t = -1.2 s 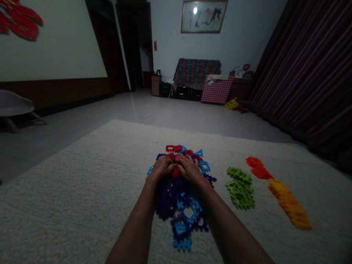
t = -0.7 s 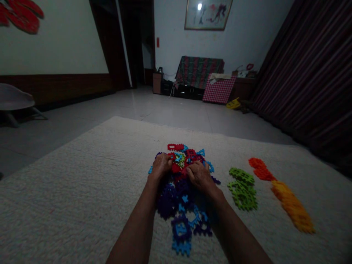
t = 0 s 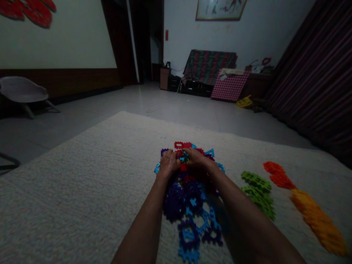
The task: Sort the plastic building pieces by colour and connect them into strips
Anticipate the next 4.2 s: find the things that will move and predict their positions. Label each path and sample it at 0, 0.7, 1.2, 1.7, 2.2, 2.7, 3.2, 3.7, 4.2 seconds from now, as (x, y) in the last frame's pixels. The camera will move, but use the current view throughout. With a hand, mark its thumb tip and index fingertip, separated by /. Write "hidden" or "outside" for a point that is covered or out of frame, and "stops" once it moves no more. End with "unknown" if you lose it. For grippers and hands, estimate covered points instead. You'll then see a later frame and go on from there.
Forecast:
green lattice building piece: (182, 158) (182, 158) (182, 158) (182, 158) (183, 161) (184, 159) (186, 154) (218, 168) (304, 224)
left hand: (176, 159)/(177, 156) (173, 154)/(174, 153) (169, 151)/(168, 149) (180, 159)/(179, 155) (176, 160)/(178, 152) (175, 156)/(179, 149) (179, 152)/(180, 145) (195, 159)/(199, 152) (240, 189)/(239, 179)
right hand: (188, 162)/(181, 152) (188, 155)/(183, 147) (182, 148)/(182, 145) (194, 167)/(191, 166) (192, 167)/(189, 165) (190, 167)/(190, 167) (194, 150)/(194, 150) (203, 151)/(202, 152) (250, 190)/(246, 180)

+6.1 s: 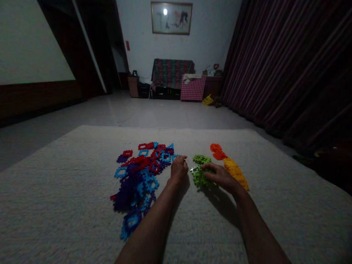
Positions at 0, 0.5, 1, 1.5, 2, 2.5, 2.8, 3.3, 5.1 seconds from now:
small green building piece: hidden (198, 158) (202, 147) (200, 147) (200, 147) hidden hidden hidden hidden
small green building piece: hidden hidden hidden (201, 160) (203, 158) (201, 150) (200, 146) (200, 146) hidden
small green building piece: hidden hidden hidden hidden hidden hidden (200, 160) (200, 156) (200, 146)
right hand: (204, 174)/(201, 171) (198, 161)/(198, 153) (203, 151)/(200, 143) (204, 156)/(202, 151) (207, 160)/(202, 154) unknown

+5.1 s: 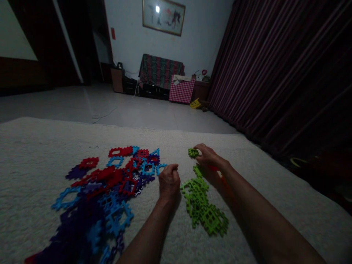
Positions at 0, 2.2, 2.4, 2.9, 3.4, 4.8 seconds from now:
green open-centred building piece: hidden hidden hidden (188, 192) (186, 191) (196, 171)

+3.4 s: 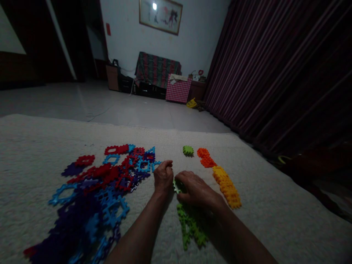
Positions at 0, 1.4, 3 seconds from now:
green open-centred building piece: (179, 186) (190, 167) (188, 149)
right hand: (181, 194)/(177, 185) (195, 174)/(191, 162) (189, 154)/(190, 148)

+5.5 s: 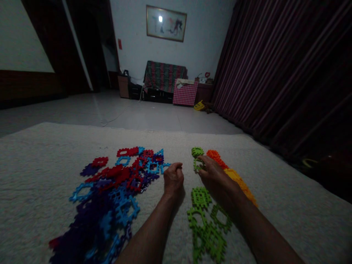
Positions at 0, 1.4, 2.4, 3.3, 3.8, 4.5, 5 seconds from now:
green square building piece: (200, 196) (200, 196) (198, 174) (200, 168) (200, 158) (200, 160) hidden
green square lattice piece: hidden hidden (201, 196) (201, 196) (201, 196) (201, 196) (201, 167)
right hand: (202, 171)/(198, 158) (200, 176)/(199, 170) (201, 173)/(198, 176) (198, 171)/(199, 163) (198, 162)/(198, 154) (209, 199)/(200, 186) (206, 174)/(201, 158)

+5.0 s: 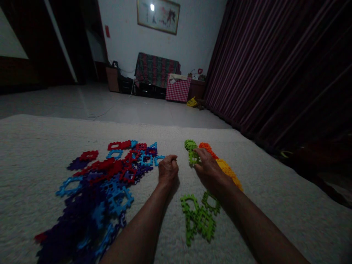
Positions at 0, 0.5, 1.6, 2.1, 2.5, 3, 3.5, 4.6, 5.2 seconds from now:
green square frame piece: (211, 202) (211, 202) (210, 201) (203, 179) (199, 167) (195, 155) stops
green square grid piece: (205, 223) (205, 223) (205, 223) (205, 223) (205, 223) (205, 223) (205, 223) (197, 177) (195, 174)
right hand: (198, 164)/(194, 149) (197, 159)/(193, 148) (216, 210)/(208, 197) unknown

